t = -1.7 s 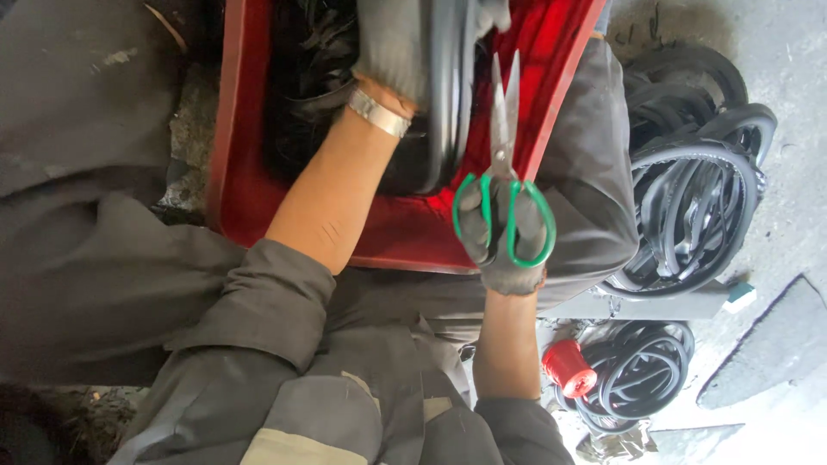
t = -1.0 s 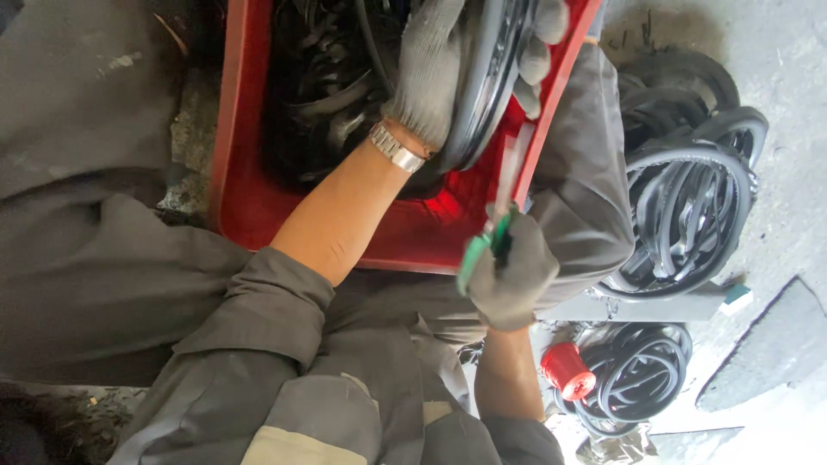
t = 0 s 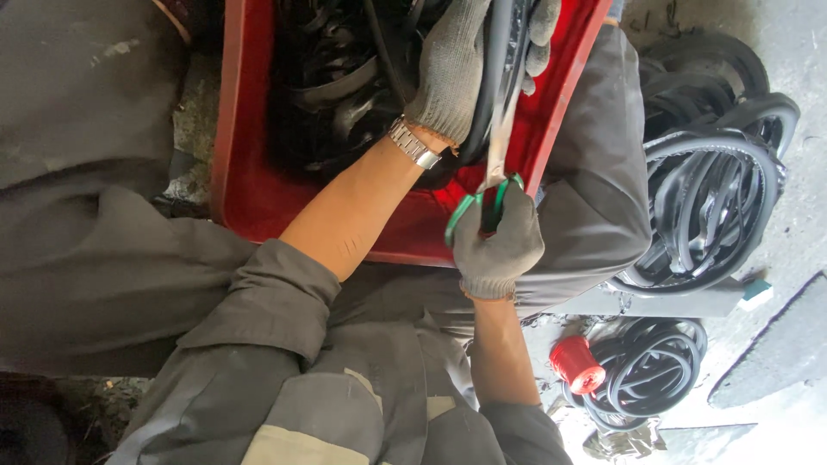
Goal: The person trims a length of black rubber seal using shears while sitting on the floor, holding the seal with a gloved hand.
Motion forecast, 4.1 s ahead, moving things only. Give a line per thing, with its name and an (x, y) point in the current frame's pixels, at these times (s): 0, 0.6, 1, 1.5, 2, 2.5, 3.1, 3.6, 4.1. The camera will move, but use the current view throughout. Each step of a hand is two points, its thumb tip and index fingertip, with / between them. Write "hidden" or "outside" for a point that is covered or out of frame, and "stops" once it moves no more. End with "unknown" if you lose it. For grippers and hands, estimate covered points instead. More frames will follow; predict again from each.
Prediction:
green-handled shears: (494, 181) (497, 182) (490, 173) (517, 177) (488, 155) (484, 207) (475, 196) (475, 190) (479, 182)
black rubber seal ring: (496, 65) (493, 65) (499, 62) (500, 71) (475, 78) stops
left hand: outside/(527, 7) outside/(520, 6) outside/(525, 10) outside/(529, 14) outside/(498, 5) outside/(482, 11) outside/(486, 17) stops
right hand: (477, 195)/(503, 178) (481, 196)/(504, 179) (470, 193)/(511, 170) (500, 191)/(515, 173) (464, 178)/(485, 153) (468, 227)/(497, 204) (459, 218)/(487, 201) (459, 213)/(491, 195) (463, 204)/(489, 193)

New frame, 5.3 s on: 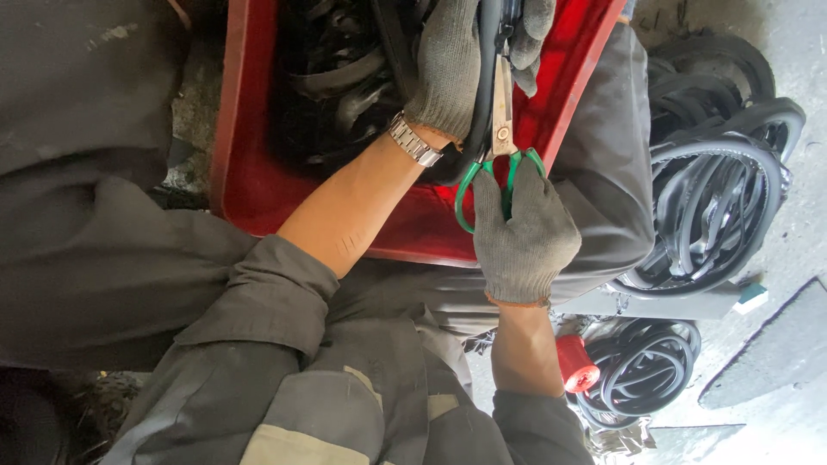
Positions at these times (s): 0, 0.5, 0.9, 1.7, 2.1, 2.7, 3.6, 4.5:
green-handled shears: (503, 142) (590, 119) (527, 156) (478, 180) (484, 176) (487, 174) (495, 185) (496, 162)
black rubber seal ring: (488, 65) (510, 72) (475, 87) hidden hidden hidden (485, 78) (495, 70)
left hand: outside/(524, 16) outside/(542, 41) outside unknown
right hand: (482, 170)/(511, 162) (559, 142)/(554, 123) (549, 174)/(508, 168) (456, 209)/(499, 184) (465, 200)/(504, 180) (467, 200)/(507, 177) (481, 203)/(499, 195) (469, 191)/(502, 184)

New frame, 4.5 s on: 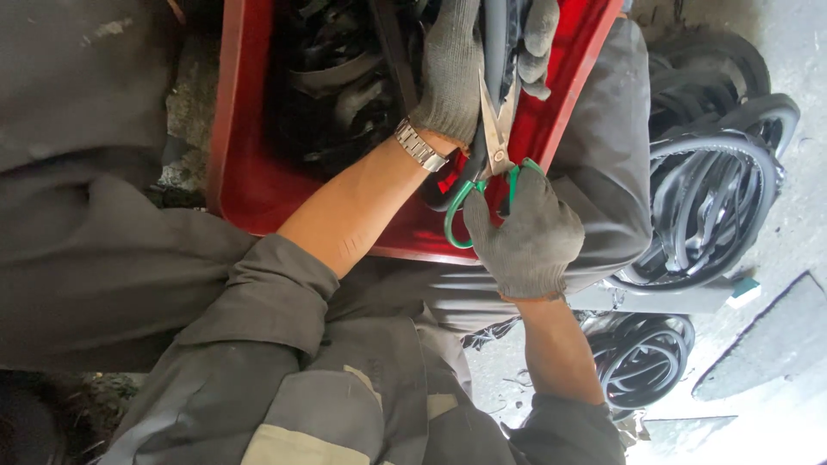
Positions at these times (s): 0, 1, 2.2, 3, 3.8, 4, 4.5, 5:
green-handled shears: (499, 160) (499, 166) (562, 158) (503, 234) (487, 189) (487, 185) (492, 177) (500, 166)
black rubber seal ring: (498, 67) (493, 68) (492, 75) (508, 83) (484, 74) stops
left hand: outside/(521, 19) outside/(512, 14) outside/(523, 12) (496, 8)/outside outside/(486, 4) outside/(489, 8) outside/(491, 14) outside/(493, 23)
right hand: (472, 189)/(504, 182) (481, 191)/(509, 174) (560, 179)/(527, 191) (498, 252)/(500, 234) (469, 215)/(492, 207) (467, 210)/(493, 200) (471, 203)/(497, 195) (478, 191)/(506, 190)

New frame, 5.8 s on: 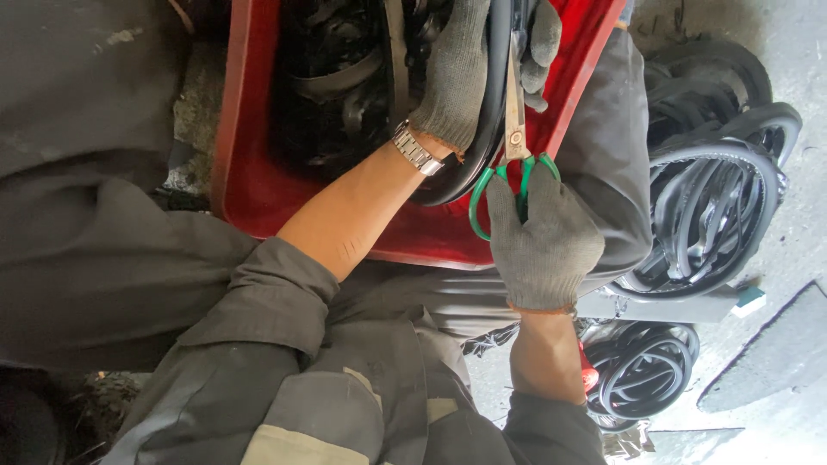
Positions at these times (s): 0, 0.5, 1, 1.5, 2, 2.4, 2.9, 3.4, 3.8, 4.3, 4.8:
green-handled shears: (516, 142) (518, 127) (535, 100) (561, 79) (582, 49) (646, 86) (526, 117) (537, 185) (525, 220) (504, 202) (501, 196)
black rubber seal ring: (496, 78) (493, 76) (506, 77) (517, 74) (522, 71) (519, 71) (490, 83) (514, 89) (513, 90) (492, 90) (490, 91)
left hand: outside/(523, 32) outside/(530, 32) outside/(539, 53) outside/(551, 49) (512, 0)/(584, 3) outside/(564, 35) outside outside outside/(546, 40) outside/(494, 26) outside/(492, 23)
right hand: (495, 175)/(525, 171) (499, 164)/(528, 165) (519, 140)/(545, 143) (548, 122)/(575, 140) (571, 110)/(596, 113) (661, 102)/(621, 109) (496, 151)/(500, 137) (516, 205)/(527, 182) (516, 239)/(530, 217) (487, 228)/(513, 212) (482, 221)/(516, 204)

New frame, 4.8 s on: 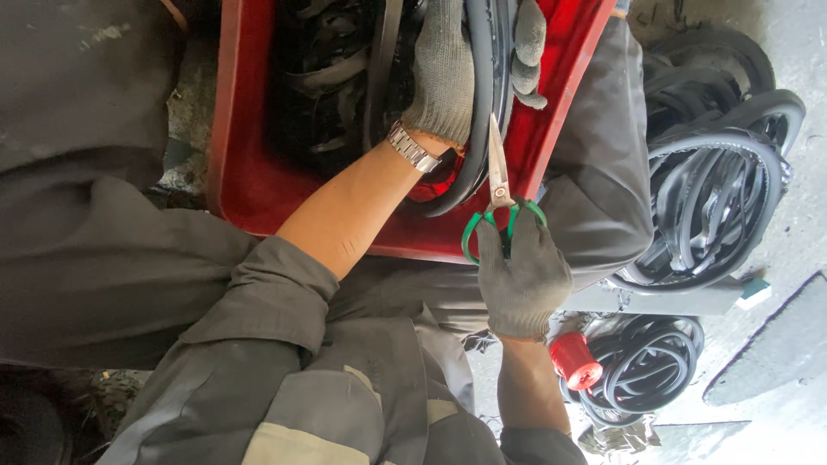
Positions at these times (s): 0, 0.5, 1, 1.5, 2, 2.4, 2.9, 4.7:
green-handled shears: (500, 196) (502, 186) (504, 188) (499, 186) (499, 176) (499, 170) (499, 162) (521, 165)
black rubber seal ring: (488, 88) (490, 83) (487, 83) (484, 82) (482, 83) (479, 83) (474, 83) (412, 86)
left hand: outside/(490, 17) outside/(518, 35) outside/(498, 20) outside/(494, 16) outside/(493, 17) outside/(497, 20) outside/(493, 15) outside
right hand: (480, 222)/(515, 205) (483, 211)/(516, 198) (489, 215)/(510, 204) (483, 213)/(514, 193) (481, 203)/(515, 188) (481, 197)/(514, 180) (478, 191)/(509, 183) (568, 179)/(490, 205)

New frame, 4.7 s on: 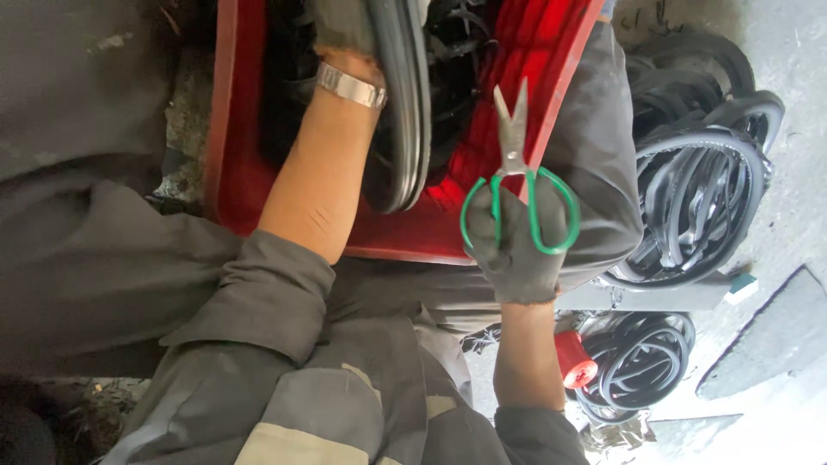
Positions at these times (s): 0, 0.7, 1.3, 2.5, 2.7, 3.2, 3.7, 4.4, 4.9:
green-handled shears: (513, 165) (517, 211) (505, 224) (484, 194) (485, 191) (485, 192) (482, 185) (486, 183) (487, 174)
black rubber seal ring: (406, 90) (606, 48) (617, 1) (484, 85) (486, 86) (489, 86) (479, 84) (482, 80) (485, 78)
left hand: outside (621, 61)/(569, 40) (609, 90)/(584, 80) (437, 9)/(501, 24) (444, 8)/(503, 27) (444, 4)/(502, 28) outside/(482, 20) outside/(501, 33) outside/(501, 24)
right hand: (558, 178)/(484, 205) (513, 203)/(510, 195) (489, 193)/(505, 181) (459, 217)/(497, 192) (460, 218)/(495, 193) (466, 218)/(499, 198) (461, 215)/(487, 200) (465, 213)/(491, 202) (459, 202)/(494, 203)

